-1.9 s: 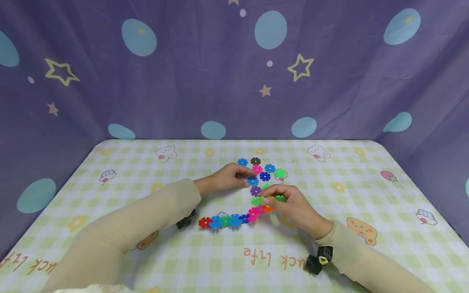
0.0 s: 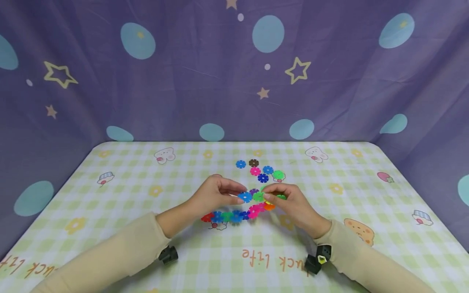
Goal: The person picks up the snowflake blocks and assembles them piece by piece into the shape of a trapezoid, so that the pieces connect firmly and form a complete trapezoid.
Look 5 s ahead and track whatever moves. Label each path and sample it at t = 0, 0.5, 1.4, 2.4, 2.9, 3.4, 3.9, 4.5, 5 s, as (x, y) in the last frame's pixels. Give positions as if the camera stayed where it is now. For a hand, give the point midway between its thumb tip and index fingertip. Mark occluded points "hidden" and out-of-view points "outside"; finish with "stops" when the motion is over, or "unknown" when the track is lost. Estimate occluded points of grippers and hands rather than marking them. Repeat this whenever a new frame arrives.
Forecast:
multicolored snowflake block chain: (253, 212) (252, 212) (258, 216) (258, 215) (264, 222) (264, 221) (264, 219) (263, 217) (262, 214)
light blue snowflake block: (245, 197) (247, 196) (251, 204) (253, 204) (261, 212) (260, 211) (260, 207) (259, 204) (257, 202)
purple snowflake block: (254, 191) (254, 191) (254, 191) (254, 191) (254, 191) (254, 191) (254, 194) (247, 195) (245, 188)
left hand: (238, 196) (240, 195) (245, 203) (249, 204) (243, 193) (246, 189) (247, 193) (241, 194) (237, 186)
right hand: (254, 194) (254, 195) (254, 198) (256, 201) (264, 207) (262, 206) (263, 203) (263, 200) (261, 198)

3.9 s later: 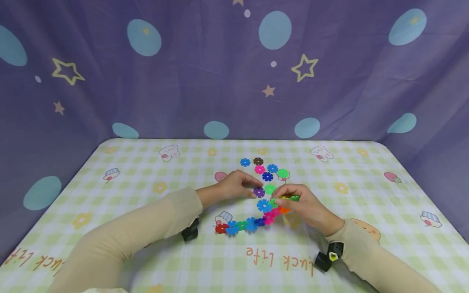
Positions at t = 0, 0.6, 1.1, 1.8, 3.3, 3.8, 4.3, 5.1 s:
purple snowflake block: (259, 192) (251, 194) (250, 186) (248, 199) (253, 199) (254, 200) (256, 199) (260, 201)
left hand: (252, 192) (246, 192) (241, 184) (237, 199) (242, 199) (243, 201) (245, 201) (249, 200)

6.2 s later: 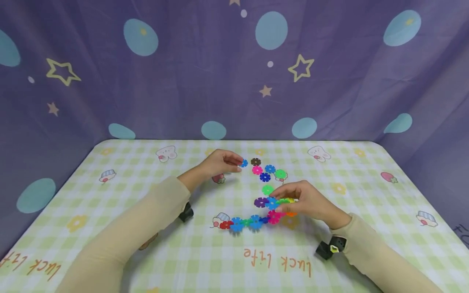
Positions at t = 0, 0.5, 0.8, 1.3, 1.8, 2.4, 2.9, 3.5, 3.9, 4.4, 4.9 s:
light blue snowflake block: (243, 163) (243, 163) (243, 163) (242, 165) (236, 166) (242, 189) (246, 195) (246, 196) (246, 197) (249, 196) (251, 196)
left hand: (235, 165) (235, 161) (237, 162) (235, 165) (229, 165) (233, 185) (237, 190) (237, 192) (236, 193) (238, 192) (242, 191)
right hand: (265, 204) (265, 204) (265, 204) (265, 204) (265, 202) (265, 198) (264, 198) (260, 198) (258, 197) stops

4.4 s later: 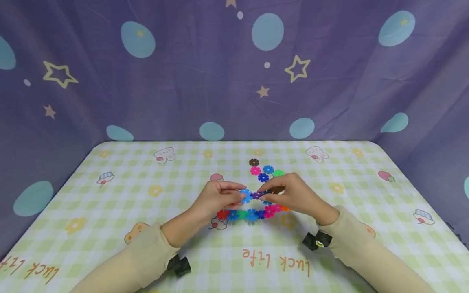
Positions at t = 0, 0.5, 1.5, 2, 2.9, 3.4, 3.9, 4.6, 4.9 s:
multicolored snowflake block chain: (269, 212) (270, 215) (271, 216) (279, 213) (284, 214) (284, 215) (280, 215) stops
light blue snowflake block: (266, 201) (269, 206) (271, 208) (281, 206) (285, 203) (283, 201) (280, 201) stops
purple snowflake block: (256, 195) (258, 197) (259, 200) (270, 200) (274, 199) (272, 198) (269, 196) stops
light blue snowflake block: (246, 196) (248, 196) (250, 199) (259, 202) (264, 201) (262, 198) (259, 196) (258, 192) (258, 192)
green snowflake block: (265, 189) (265, 189) (265, 189) (265, 189) (266, 190) (260, 192) (252, 193) (244, 188) (246, 187)
left hand: (237, 192) (240, 192) (242, 194) (241, 176) (259, 190) (253, 193) (245, 193) (232, 189) (234, 188)
right hand: (252, 198) (254, 200) (255, 203) (265, 202) (270, 201) (268, 199) (265, 197) (262, 194) (262, 194)

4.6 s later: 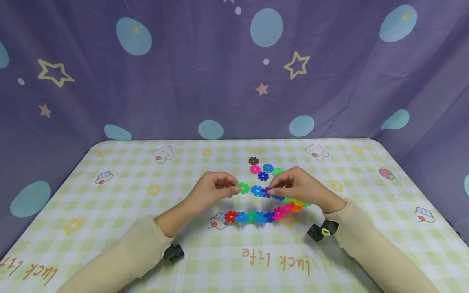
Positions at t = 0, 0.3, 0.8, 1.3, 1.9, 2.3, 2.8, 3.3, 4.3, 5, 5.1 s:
purple snowflake block: (267, 192) (267, 193) (266, 192) (266, 192) (266, 192) (272, 192) (276, 198) (281, 206) stops
light blue snowflake block: (257, 191) (257, 191) (257, 191) (257, 191) (257, 190) (263, 191) (267, 200) (272, 210) (272, 213) (272, 210) (271, 209)
green snowflake block: (243, 188) (245, 187) (246, 187) (248, 188) (248, 187) (254, 188) (257, 198) (261, 211) (260, 216) (260, 211) (260, 209)
dark blue snowflake block: (263, 176) (263, 176) (263, 176) (263, 176) (263, 176) (263, 176) (263, 176) (263, 176) (261, 180) (258, 184) (256, 183)
left hand: (231, 188) (233, 188) (235, 188) (237, 189) (238, 188) (243, 187) (235, 171) (251, 176) (255, 179) (253, 183) (252, 182)
right hand: (261, 193) (261, 194) (261, 193) (260, 192) (259, 191) (256, 193) (258, 201) (264, 211) (264, 214) (263, 211) (262, 210)

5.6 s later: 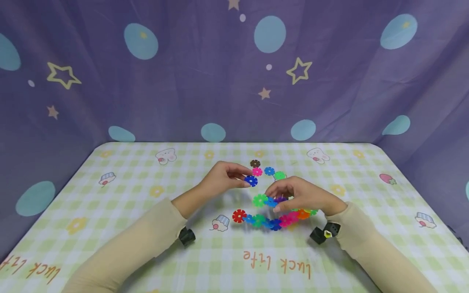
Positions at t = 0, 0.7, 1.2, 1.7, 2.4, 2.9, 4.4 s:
multicolored snowflake block chain: (285, 221) (286, 222) (286, 223) (284, 223) (285, 224) (281, 225) (276, 230)
green snowflake block: (260, 200) (261, 196) (261, 197) (259, 199) (260, 199) (259, 200) (254, 212)
dark blue snowflake block: (251, 181) (247, 194) (247, 196) (247, 198) (249, 197) (250, 200) (245, 213)
left hand: (244, 179) (238, 193) (239, 193) (239, 196) (241, 195) (242, 198) (248, 171)
right hand: (262, 204) (264, 201) (263, 202) (259, 203) (255, 200) (253, 201) (246, 211)

